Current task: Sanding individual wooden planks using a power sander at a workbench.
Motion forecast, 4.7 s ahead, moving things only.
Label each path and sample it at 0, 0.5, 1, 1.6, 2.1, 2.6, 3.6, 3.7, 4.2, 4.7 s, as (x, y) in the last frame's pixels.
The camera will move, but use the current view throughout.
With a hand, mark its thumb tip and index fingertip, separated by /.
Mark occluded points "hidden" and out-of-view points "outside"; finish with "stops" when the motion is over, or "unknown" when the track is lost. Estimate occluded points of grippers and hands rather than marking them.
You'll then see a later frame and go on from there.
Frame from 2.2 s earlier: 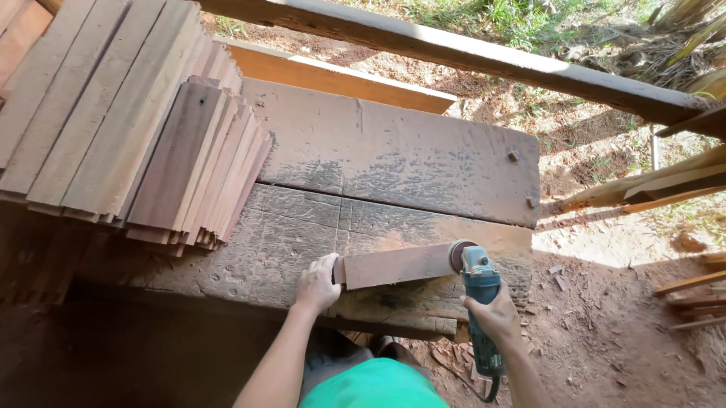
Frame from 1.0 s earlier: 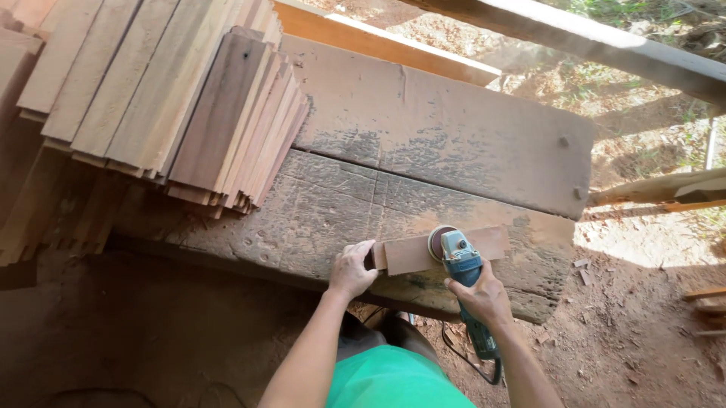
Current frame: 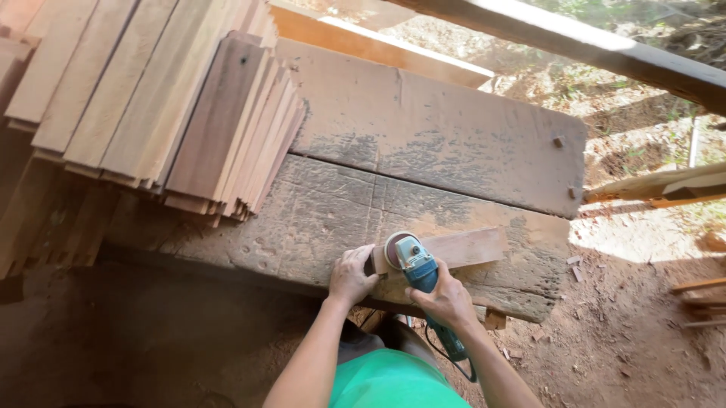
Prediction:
blue corded disc sander: (424, 283) (487, 287) (523, 288) (527, 296) (505, 303) (472, 307) (462, 306) (484, 305) (463, 296) (431, 290)
right hand: (406, 288)/(426, 262) (462, 286)/(485, 267) (500, 282)/(522, 270) (506, 290)/(529, 280) (480, 299)/(507, 282) (450, 306)/(475, 285) (431, 308)/(459, 287) (454, 302)/(482, 287) (436, 295)/(463, 276) (409, 297)/(434, 269)

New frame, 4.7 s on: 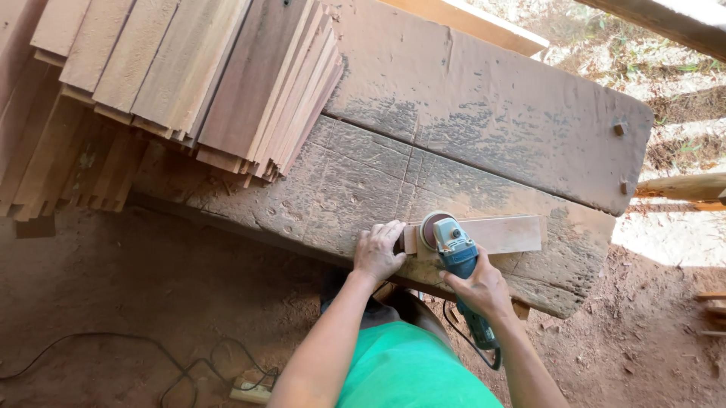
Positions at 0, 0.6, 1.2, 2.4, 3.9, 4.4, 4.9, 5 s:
blue corded disc sander: (462, 270) (472, 269) (524, 275) (542, 291) (484, 288) (487, 282) (453, 274) (451, 272)
right hand: (439, 275)/(467, 249) (449, 272)/(476, 248) (502, 272)/(529, 257) (520, 284)/(547, 272) (449, 287)/(479, 264) (461, 282)/(490, 262) (433, 278)/(458, 251) (431, 275)/(455, 249)

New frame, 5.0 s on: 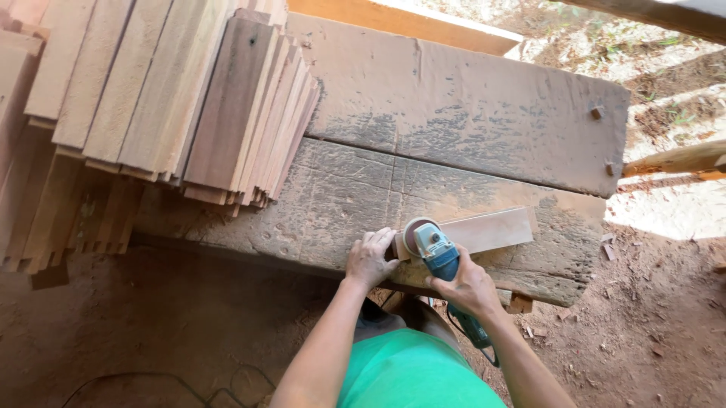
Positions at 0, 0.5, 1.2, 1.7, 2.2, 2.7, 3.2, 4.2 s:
blue corded disc sander: (445, 272) (483, 265) (522, 264) (561, 261) (535, 272) (497, 281) (457, 281) (564, 347)
short pale wooden plank: (467, 235) (471, 234) (462, 237) (463, 235) (462, 235) (470, 234) (472, 231) (416, 215)
left hand: (398, 264)/(394, 231) (401, 260)/(397, 230) (396, 258)/(396, 229) (396, 258)/(393, 229) (399, 257)/(396, 228) (402, 259)/(398, 228) (404, 259)/(398, 229) (433, 274)/(385, 245)
right hand: (425, 278)/(447, 249) (465, 268)/(489, 244) (512, 267)/(534, 247) (549, 257)/(582, 242) (524, 272)/(552, 253) (483, 282)/(504, 262) (445, 294)/(464, 266) (540, 354)/(559, 349)

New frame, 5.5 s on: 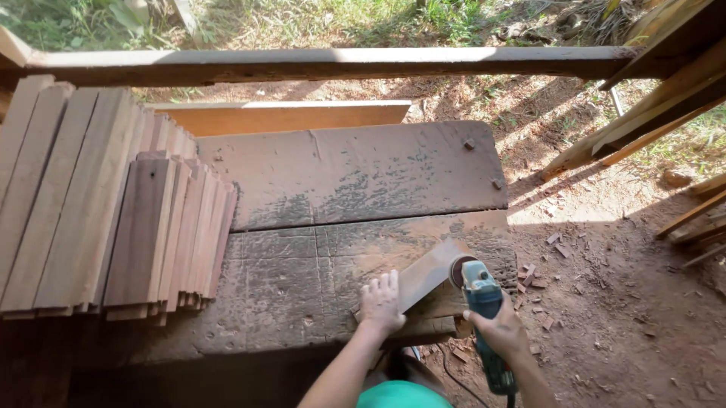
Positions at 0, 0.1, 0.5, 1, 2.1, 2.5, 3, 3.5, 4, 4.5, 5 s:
blue corded disc sander: (485, 315) (484, 305) (478, 299) (456, 313) (402, 341) (390, 342) (426, 325) (443, 318) (462, 312) (458, 312) (406, 320)
short pale wooden plank: (417, 280) (412, 281) (404, 286) (411, 285) (403, 290) (400, 289) (402, 293) stops
left hand: (396, 310)/(389, 268) (383, 321)/(370, 277) (361, 331)/(348, 297) (358, 333)/(351, 300) (353, 336)/(347, 305) (346, 336)/(340, 304) (343, 334)/(339, 305) (341, 334)/(337, 304) stops
right hand: (467, 317)/(487, 297) (469, 309)/(486, 289) (466, 301)/(485, 280) (432, 317)/(455, 290) (382, 354)/(401, 317) (374, 356)/(390, 317) (414, 332)/(430, 297) (433, 328)/(450, 297) (453, 322)/(468, 290) (446, 317)/(467, 290) (401, 334)/(412, 298)

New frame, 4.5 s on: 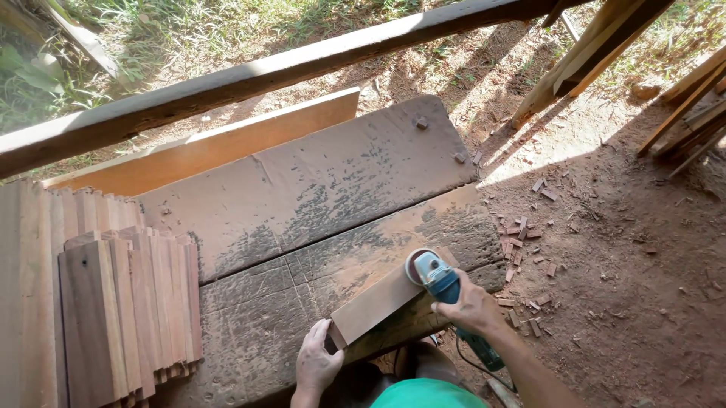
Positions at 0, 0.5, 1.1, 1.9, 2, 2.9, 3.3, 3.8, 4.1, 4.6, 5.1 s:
blue corded disc sander: (449, 297) (399, 320) (435, 296) (464, 292) (461, 296) (400, 323) (381, 331) (399, 326) (441, 305) (500, 285) (520, 320)
short pale wooden plank: (389, 296) (390, 295) (387, 296) (393, 289) (394, 289) (398, 280) (398, 282) (399, 285) (398, 283) (397, 283) (406, 268)
left hand: (338, 351)/(327, 321) (335, 351)/(325, 320) (339, 350)/(325, 321) (350, 342)/(337, 315) (349, 342)/(337, 314) (345, 346)/(335, 315) (344, 349)/(334, 316) (345, 347)/(336, 315) (348, 344)/(337, 313) (346, 342)/(329, 311) (374, 320)/(361, 275)
right hand: (438, 306)/(453, 271) (396, 337)/(400, 295) (428, 310)/(442, 271) (448, 298)/(470, 266) (445, 302)/(467, 268) (376, 338)/(394, 297) (361, 349)/(377, 305) (381, 344)/(394, 301) (415, 317)/(433, 280) (481, 283)/(500, 261) (504, 321)/(518, 313)

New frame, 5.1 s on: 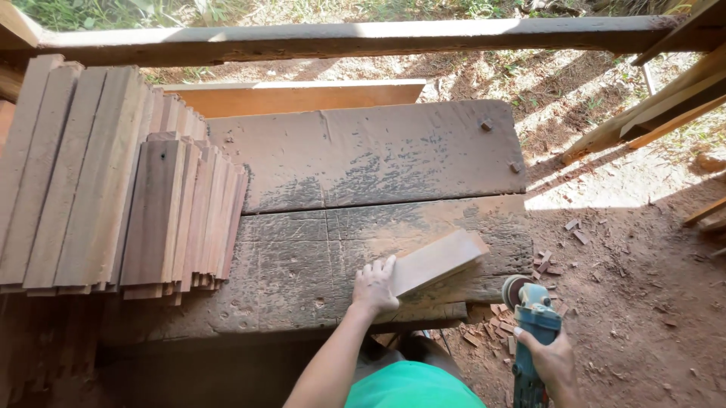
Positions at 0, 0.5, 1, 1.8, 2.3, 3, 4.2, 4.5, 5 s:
blue corded disc sander: (535, 338) (538, 339) (504, 314) (486, 300) (451, 307) (411, 318) (490, 297) (517, 290) (479, 287)
short pale wooden plank: (431, 262) (354, 230) (342, 242) stops
short brown streaked wooden plank: (445, 279) (445, 279) (427, 264) (404, 265) (400, 264) (386, 266) (413, 259) (421, 257) (396, 265)
left hand: (391, 298)/(390, 254) (348, 270)/(327, 241) (394, 292)/(403, 259) (373, 309)/(362, 274) stops
right hand: (519, 334)/(534, 331) (521, 340)/(541, 337) (484, 316)/(505, 296) (461, 299)/(489, 281) (428, 310)/(453, 287) (395, 328)/(414, 300) (467, 295)/(493, 278) (493, 283)/(520, 275) (455, 285)/(480, 268)

